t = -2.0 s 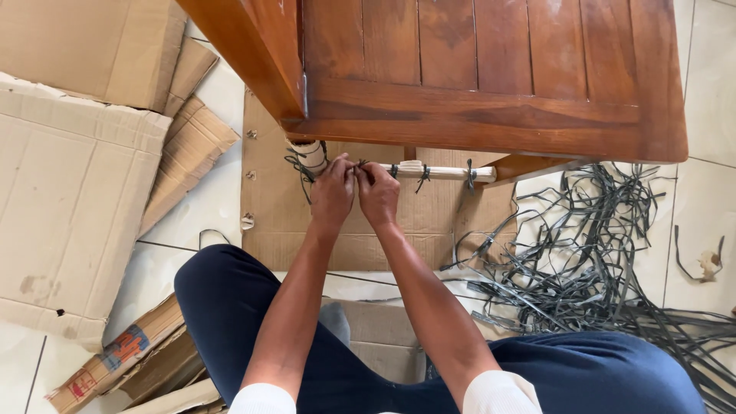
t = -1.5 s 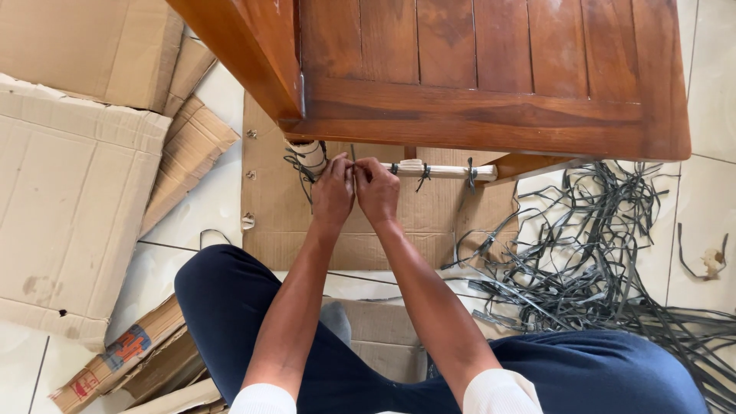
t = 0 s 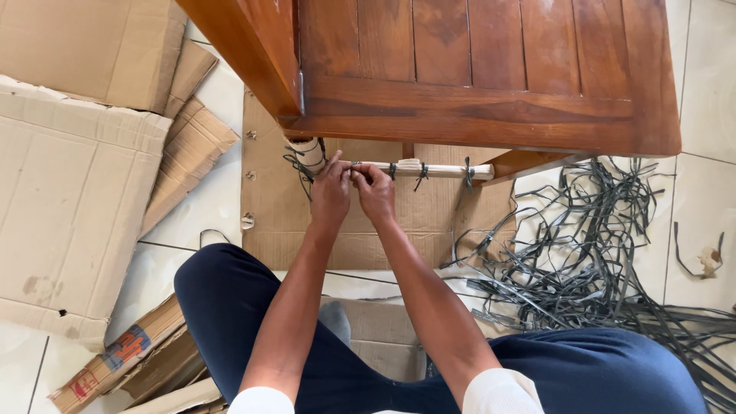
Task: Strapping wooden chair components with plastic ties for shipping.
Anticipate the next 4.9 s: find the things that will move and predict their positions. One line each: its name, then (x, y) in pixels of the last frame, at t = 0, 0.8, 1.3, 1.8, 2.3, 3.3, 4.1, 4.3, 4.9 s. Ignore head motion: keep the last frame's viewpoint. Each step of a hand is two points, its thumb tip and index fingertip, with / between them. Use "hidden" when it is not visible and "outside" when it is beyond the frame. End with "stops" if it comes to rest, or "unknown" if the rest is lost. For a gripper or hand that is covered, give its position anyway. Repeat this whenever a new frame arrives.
wooden chair: (455, 69) (455, 69) (455, 69) (455, 69) (455, 69) (455, 69) (460, 48) (423, 10) (405, 32)
flat brown cardboard sheet: (385, 201) (385, 201) (385, 201) (385, 201) (385, 201) (385, 201) (385, 201) (379, 170) (352, 166)
short black plastic tie: (352, 168) (351, 166) (351, 171) (264, 104) stops
left hand: (346, 170)/(347, 165) (345, 168)/(346, 163) (343, 167)/(344, 161) (338, 172)/(345, 152) (357, 183)/(366, 168) (414, 163)/(389, 128) (382, 128)/(347, 81) (330, 66)/(295, 16) (296, 100)/(281, 56)
right hand: (354, 171)/(353, 168) (355, 172)/(353, 167) (355, 182)/(354, 180) (348, 215)/(350, 211) (389, 228)/(397, 214) (488, 251)/(485, 245) (573, 142)/(574, 124) (522, 128)/(535, 105) (444, 154)/(448, 120)

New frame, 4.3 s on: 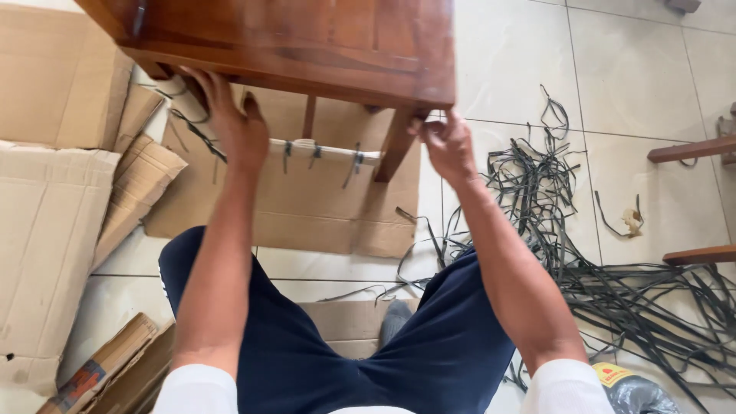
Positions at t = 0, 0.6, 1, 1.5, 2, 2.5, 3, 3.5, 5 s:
wooden chair: (293, 37) (263, 47) (290, 93) stops
flat brown cardboard sheet: (299, 173) (278, 187) stops
folded cardboard sleeve: (138, 370) (138, 370) (138, 370) (138, 370) (138, 370) outside outside (237, 298) (337, 197)
left hand: (247, 96)/(207, 60) (229, 131)/(210, 97) (315, 187)/(315, 178) (302, 212)/(301, 205) (261, 260)/(257, 256) (218, 336)/(211, 330) (223, 307)/(211, 300) (298, 264)/(283, 244) (362, 193)/(326, 162)
right hand: (417, 122)/(423, 103) (351, 151)/(348, 122) (347, 178)/(345, 145) (329, 229)/(320, 212) (315, 245)/(305, 231) (286, 267)/(275, 253) (301, 252)/(289, 238) (299, 259)/(279, 213) (351, 197)/(364, 162)

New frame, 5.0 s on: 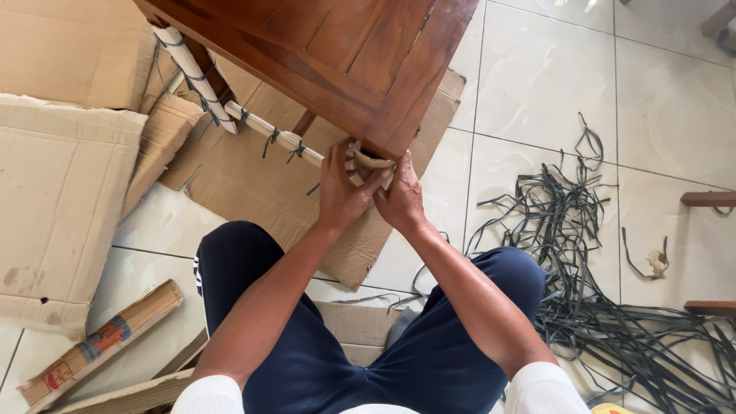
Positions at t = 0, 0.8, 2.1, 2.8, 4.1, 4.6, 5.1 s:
long black plastic tie: hidden hidden hidden hidden (440, 220) (449, 221) (460, 231)
left hand: (387, 174)/(354, 138) (388, 172)/(356, 142) (397, 163)/(369, 133) (391, 182)/(361, 150) (399, 245)/(398, 227) stops
right hand: (375, 177)/(393, 142) (368, 168)/(385, 138) (365, 152)/(365, 139) (366, 182)/(372, 150) (395, 246)/(400, 237) (438, 227)/(438, 228) (461, 236)/(464, 231)

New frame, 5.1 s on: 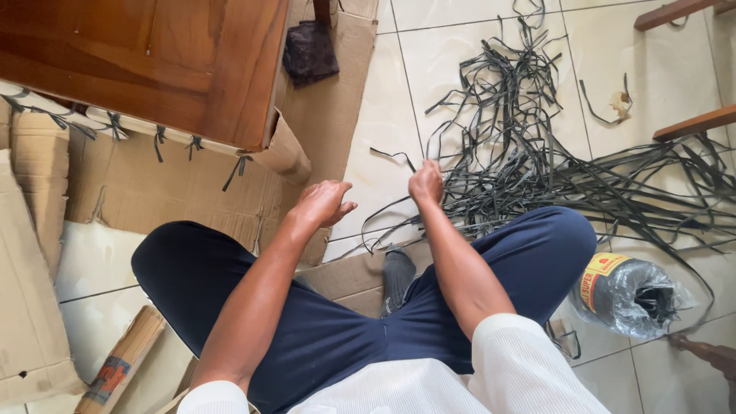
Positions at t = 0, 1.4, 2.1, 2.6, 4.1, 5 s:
long black plastic tie: (419, 168) (385, 191) (353, 198) (370, 185) (349, 204) (329, 179)
left hand: (354, 208)/(349, 188) (350, 220)/(348, 203) (347, 178)/(344, 186) (345, 227)/(339, 223) (356, 203)/(362, 189) (310, 174)/(314, 168)
right hand: (422, 170)/(425, 164) (419, 170)/(420, 158) (338, 208)/(338, 204) (395, 151)/(397, 149) (369, 189)/(360, 190) (358, 162)/(362, 168)

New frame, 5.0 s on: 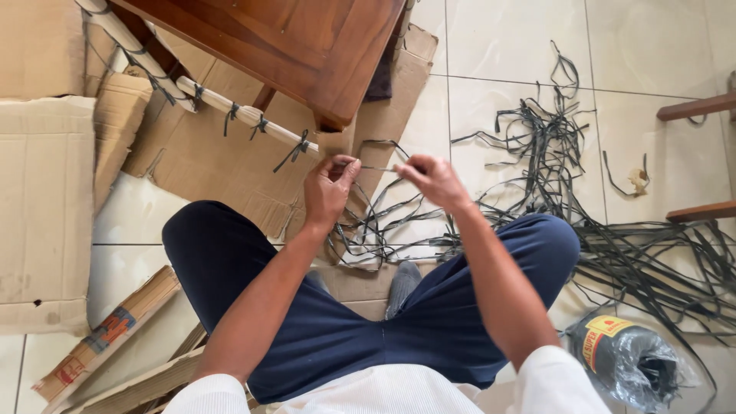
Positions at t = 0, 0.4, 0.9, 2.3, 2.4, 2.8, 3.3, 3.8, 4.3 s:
long black plastic tie: (377, 169) (412, 110) (379, 108) (310, 128) (307, 128) (321, 136) (326, 148) (334, 152) (349, 152)
left hand: (357, 164)/(360, 161) (357, 145)/(307, 117) (352, 137)/(309, 115) (315, 121)/(313, 106) (314, 121)/(315, 113) (327, 139)/(328, 137) (334, 148)/(332, 150) stops
right hand: (399, 165)/(400, 172) (416, 108)/(427, 115) (368, 106)/(370, 109) (335, 139)/(336, 111) (336, 140)/(335, 111) (337, 134)/(344, 103) (330, 138)/(348, 98) (340, 151)/(364, 118) (363, 155)/(361, 146)

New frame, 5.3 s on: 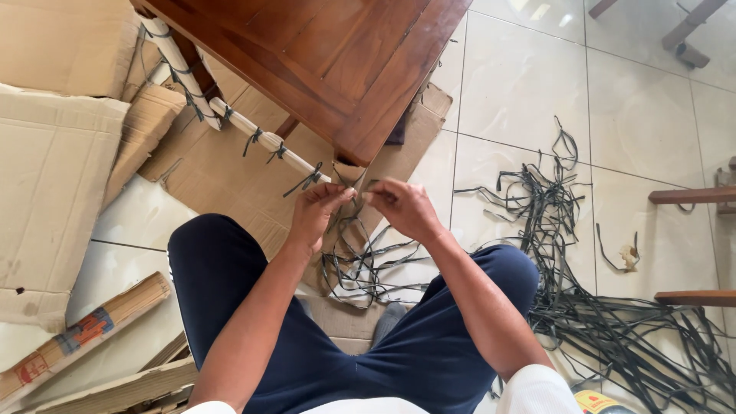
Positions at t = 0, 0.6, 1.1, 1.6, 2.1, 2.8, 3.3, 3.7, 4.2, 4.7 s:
right hand: (365, 202)/(370, 198) (365, 204)/(357, 188) (367, 202)/(359, 194) (378, 201)/(369, 194) (374, 212)/(370, 206) (361, 193)/(358, 183) (357, 195)/(356, 189) (359, 192)/(359, 187) (358, 191)/(356, 183) (360, 196)/(353, 188)

